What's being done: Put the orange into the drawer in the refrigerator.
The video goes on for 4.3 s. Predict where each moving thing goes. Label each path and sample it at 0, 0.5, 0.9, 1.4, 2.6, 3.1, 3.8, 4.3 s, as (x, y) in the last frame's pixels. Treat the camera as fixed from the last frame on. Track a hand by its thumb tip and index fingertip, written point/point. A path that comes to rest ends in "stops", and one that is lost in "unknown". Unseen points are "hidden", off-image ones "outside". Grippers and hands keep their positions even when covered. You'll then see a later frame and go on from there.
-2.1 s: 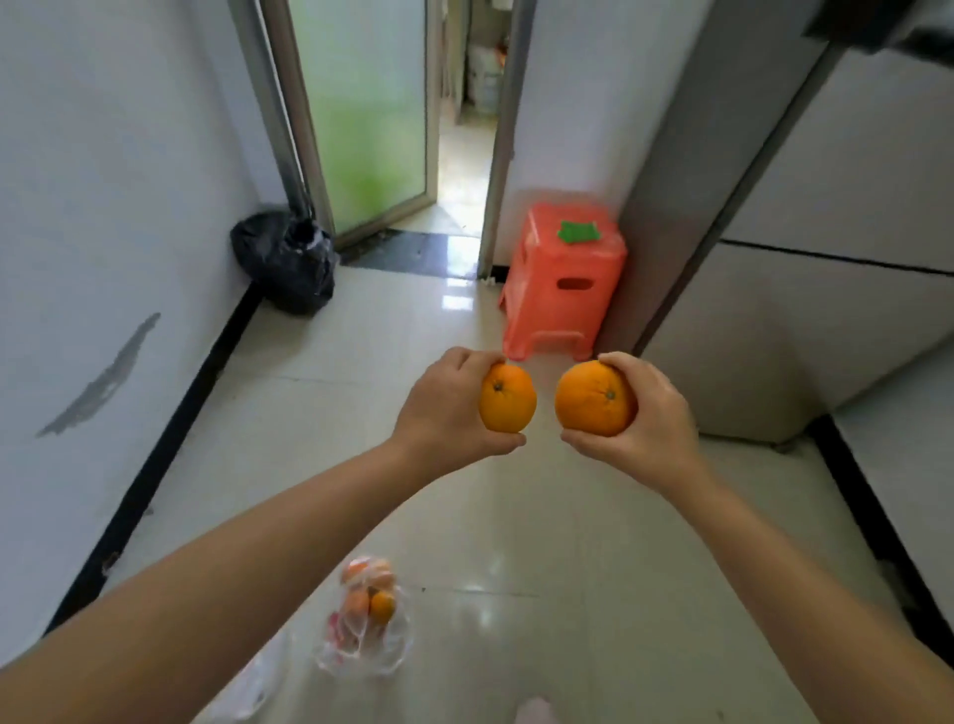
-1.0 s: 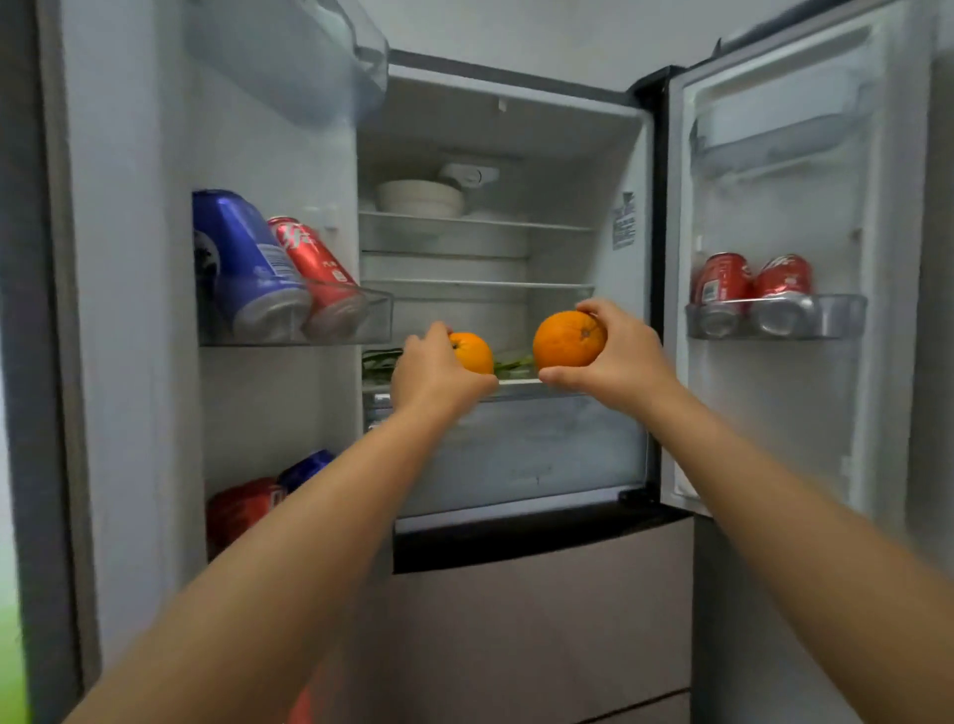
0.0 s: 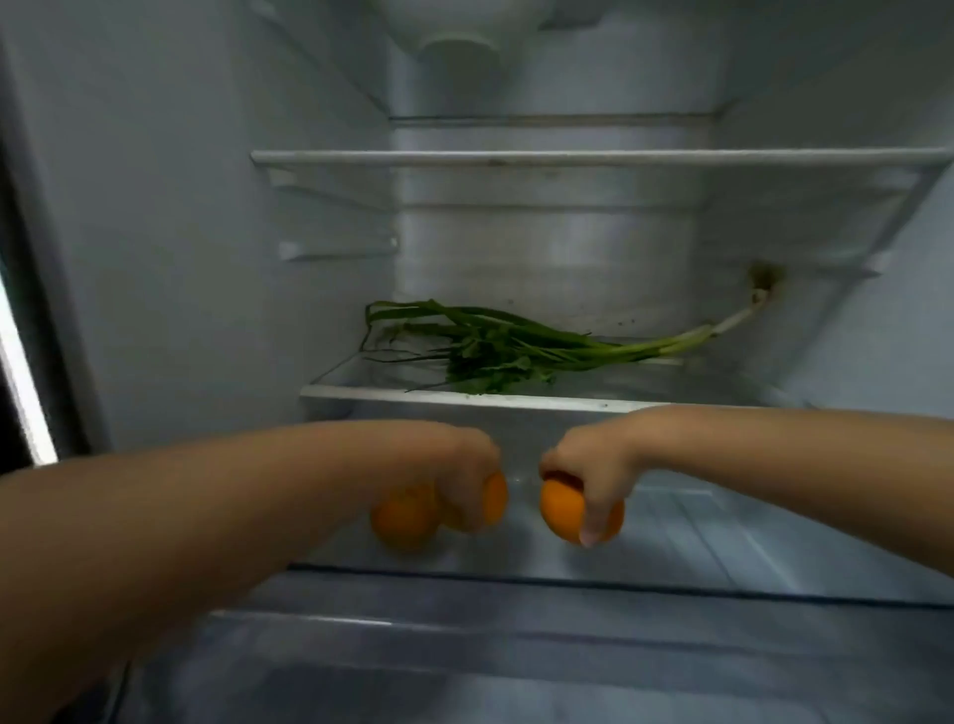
large orange: (581, 508) (532, 513) (525, 522) (537, 511) stops
left hand: (478, 525)/(478, 485) (496, 526)/(476, 478) (491, 534)/(470, 482) (435, 387)/(424, 379) unknown
right hand: (580, 541)/(545, 484) (530, 544)/(513, 490) (525, 551)/(505, 488) (496, 428)/(499, 397) unknown

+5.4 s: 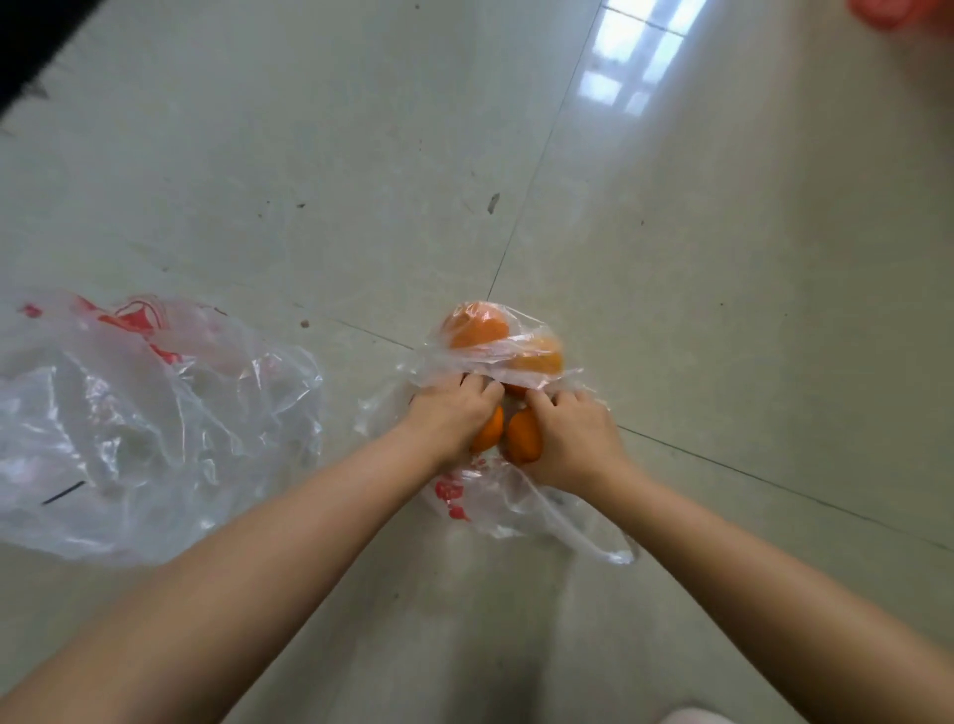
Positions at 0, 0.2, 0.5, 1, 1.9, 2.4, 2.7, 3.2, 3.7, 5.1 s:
small reddish orange: (484, 427) (499, 437) (597, 461) hidden hidden hidden hidden hidden hidden hidden
yellowish orange: (523, 436) (564, 446) (803, 479) hidden hidden hidden hidden hidden hidden hidden
left hand: (479, 434)/(496, 378) (496, 478)/(505, 396) (654, 561)/(597, 349) unknown
right hand: (500, 449)/(517, 378) (545, 476)/(548, 397) (710, 538)/(769, 388) unknown

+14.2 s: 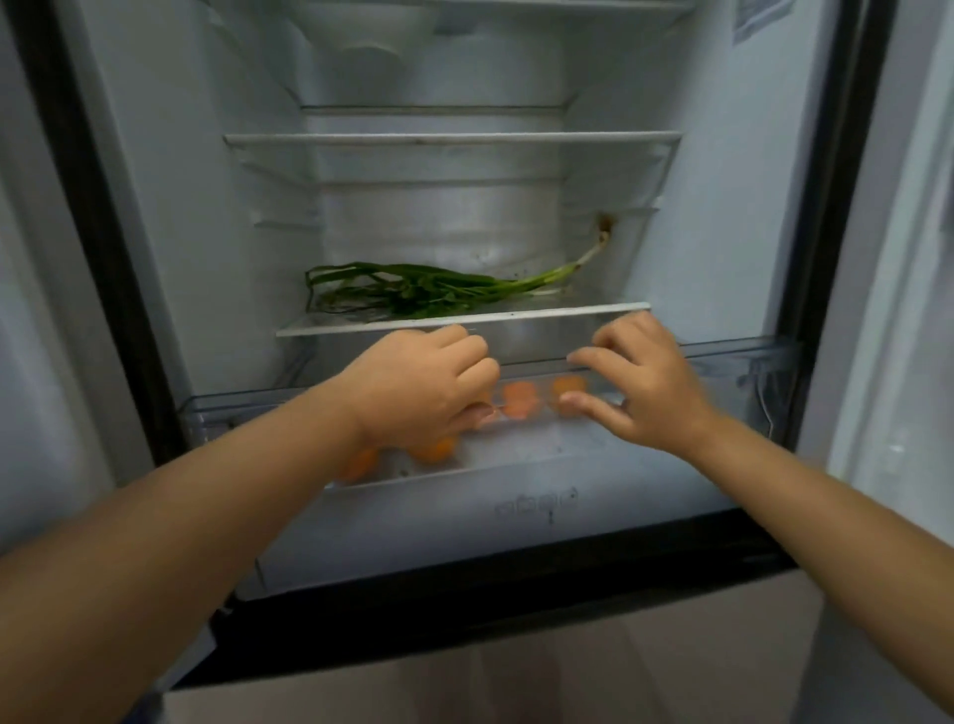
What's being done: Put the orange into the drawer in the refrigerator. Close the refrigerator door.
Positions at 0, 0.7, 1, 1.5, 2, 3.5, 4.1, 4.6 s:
clear plastic refrigerator drawer: (514, 470) (480, 385) (481, 382) (503, 370) (503, 370) (503, 370) (503, 370) hidden
left refrigerator door: (37, 403) (37, 403) (37, 403) (37, 403) (37, 403) (37, 403) (37, 403) (240, 174)
right refrigerator door: (909, 299) (909, 299) (909, 299) (909, 299) hidden outside outside (802, 176)
left hand: (487, 409)/(472, 382) (436, 339)/(446, 305) (443, 363)/(446, 312) outside unknown
right hand: (555, 375)/(573, 353) (506, 349)/(515, 340) (526, 384)/(521, 348) (492, 541)/(472, 489) outside outside outside (659, 505)/(717, 367)

